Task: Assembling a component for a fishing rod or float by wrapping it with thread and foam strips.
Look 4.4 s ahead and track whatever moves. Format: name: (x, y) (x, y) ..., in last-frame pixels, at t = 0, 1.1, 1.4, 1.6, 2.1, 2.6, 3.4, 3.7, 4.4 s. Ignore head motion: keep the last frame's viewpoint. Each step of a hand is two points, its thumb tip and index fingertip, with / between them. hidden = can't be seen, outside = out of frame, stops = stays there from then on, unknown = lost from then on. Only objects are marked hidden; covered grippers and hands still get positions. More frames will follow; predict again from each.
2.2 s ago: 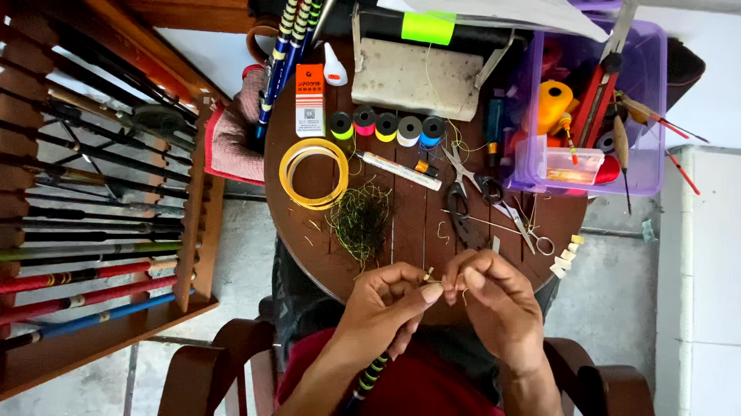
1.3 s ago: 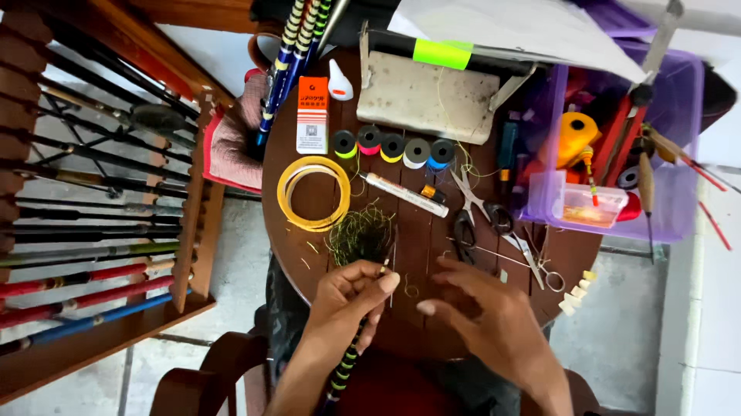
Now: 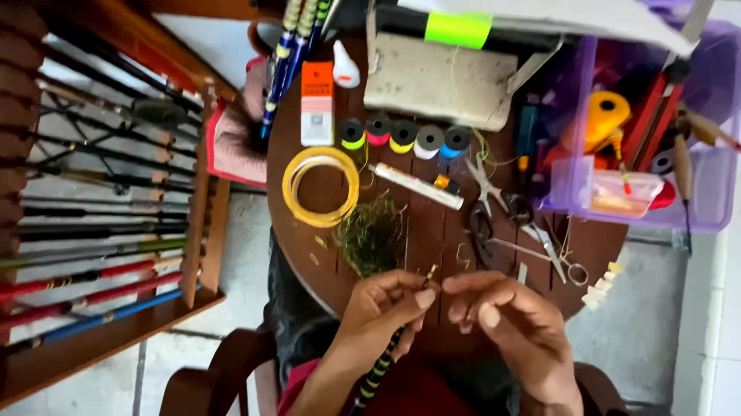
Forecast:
blue fishing rod with green and black stripes: (381, 363) (377, 382) (378, 385) (383, 386) (387, 387) (383, 385) (394, 376) stops
left hand: (432, 298)/(432, 305) (409, 314)/(431, 298) (417, 335)/(432, 292) (423, 332)/(433, 295) (427, 328)/(436, 316) (424, 324)/(438, 306) (426, 332)/(431, 289) stops
right hand: (478, 311)/(468, 324) (429, 324)/(429, 309) (453, 306)/(444, 294) (476, 282)/(451, 265) (446, 289)/(438, 293) (490, 305)/(467, 285) (460, 311)/(455, 300) (444, 313)/(444, 306) (463, 306)/(468, 319)

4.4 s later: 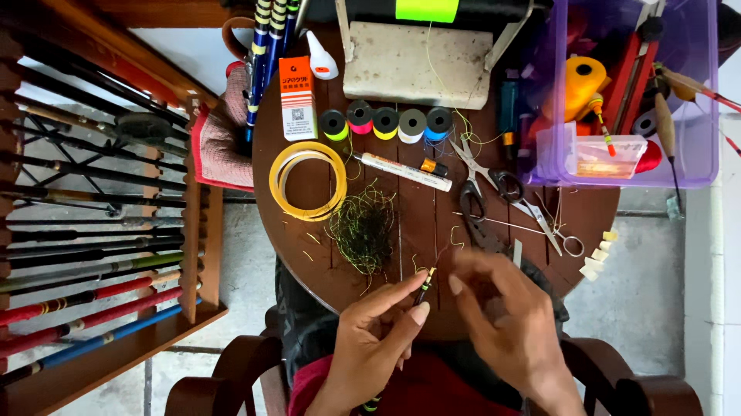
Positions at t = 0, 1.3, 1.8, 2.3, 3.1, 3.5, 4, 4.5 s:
blue fishing rod with green and black stripes: (395, 354) (396, 355) (402, 356) (402, 363) (371, 363) (371, 360) (374, 365) (409, 370)
silver cutter blade: (516, 257) (516, 257) (516, 257) (516, 257) (513, 262) (551, 266) (500, 269) (525, 294)
left hand: (422, 310)/(428, 271) (420, 311)/(426, 271) (422, 314)/(436, 281) (431, 318)/(439, 301) (403, 286)/(410, 261) (405, 284)/(413, 279) (408, 289)/(415, 286) (479, 292)/(471, 287)
right hand: (457, 280)/(462, 292) (463, 276)/(446, 262) (454, 273)/(442, 271) (445, 275)/(437, 280) (513, 287)/(527, 273) (554, 292)/(554, 277) (505, 293)/(501, 288) (532, 322)/(535, 302)

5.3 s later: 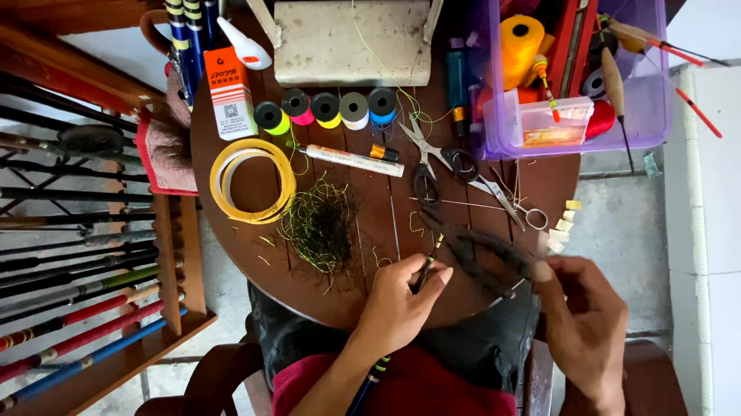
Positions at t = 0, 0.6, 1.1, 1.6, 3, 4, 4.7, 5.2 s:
blue fishing rod with green and black stripes: (381, 365) (384, 372) (390, 379) (387, 376) (329, 367) (281, 355) (276, 356) (298, 359)
silver cutter blade: (541, 248) (516, 231) (451, 210) (368, 225) (342, 232) (342, 232) (342, 232) (361, 232)
black pliers: (472, 248) (472, 248) (472, 248) (472, 248) (519, 220) (452, 217) (461, 226) (461, 226)
left hand: (451, 273)/(447, 280) (456, 283)/(452, 291) (463, 289)/(459, 302) (458, 291)/(436, 312) (386, 271)/(389, 277) (302, 256)/(295, 219) (287, 267)/(276, 244) (317, 268)/(311, 255)
right hand: (542, 266)/(538, 271) (505, 281)/(520, 232) (484, 245)/(480, 231) (417, 230)/(401, 220) (532, 234)/(559, 211) (459, 235)/(456, 211) (352, 247)/(348, 242) (395, 236)/(396, 225)

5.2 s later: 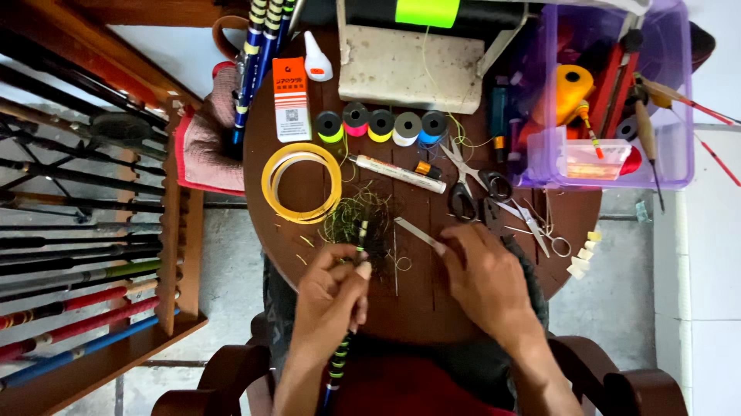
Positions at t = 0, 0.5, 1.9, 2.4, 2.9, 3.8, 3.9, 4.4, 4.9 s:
blue fishing rod with green and black stripes: (340, 354) (348, 357) (359, 322) (366, 349) (401, 349) (410, 357) stops
silver cutter blade: (420, 236) hidden hidden (470, 303) (480, 278) (474, 283) stops
left hand: (364, 268)/(357, 255) (377, 271)/(372, 272) (376, 264)/(375, 264) (387, 276)/(387, 268) (427, 299)/(440, 283) (432, 311)/(453, 295) stops

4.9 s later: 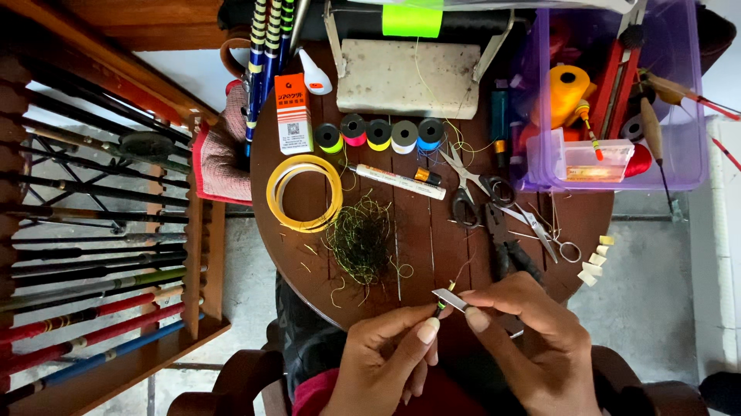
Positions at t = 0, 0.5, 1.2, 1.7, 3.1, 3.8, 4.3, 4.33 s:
blue fishing rod with green and black stripes: (408, 372) (408, 374) (408, 375) (409, 375) (406, 372) (400, 366) (371, 368) (371, 368)
silver cutter blade: (452, 299) (452, 301) (453, 302) (452, 302) (450, 298) (485, 277) hidden hidden
left hand: (430, 324)/(454, 310) (429, 325)/(454, 312) (429, 325)/(455, 312) (431, 327)/(453, 312) (428, 322)/(450, 320) (425, 321)/(433, 300) (391, 299)/(398, 275) (392, 299)/(399, 277)
right hand: (469, 317)/(462, 293) (469, 320)/(463, 296) (467, 319)/(461, 297) (465, 318)/(460, 300) (464, 315)/(460, 296) (491, 303)/(485, 285) (476, 291)/(473, 281) (476, 292)/(472, 282)

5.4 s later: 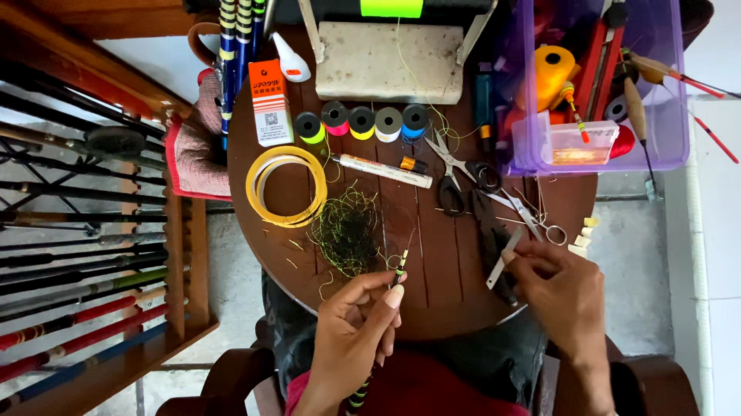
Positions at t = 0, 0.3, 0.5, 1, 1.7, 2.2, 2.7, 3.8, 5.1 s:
blue fishing rod with green and black stripes: (372, 365) (370, 364) (369, 364) (366, 366) (339, 375) (355, 371) (350, 374) (334, 367) (371, 364)
left hand: (397, 294)/(406, 279) (394, 293)/(406, 279) (389, 294)/(399, 280) (389, 295)/(400, 282) (356, 293)/(367, 277) (379, 291)/(392, 278) (375, 292)/(388, 280) (356, 287)/(372, 274) (397, 303)/(407, 291)
right hand: (507, 254)/(508, 253) (505, 253)/(516, 259) (479, 239)/(488, 228) (458, 229)/(461, 225) (381, 259)/(369, 234) (457, 232)/(460, 223) (461, 231)/(462, 224) (459, 237)/(484, 211) (423, 280)/(406, 254)

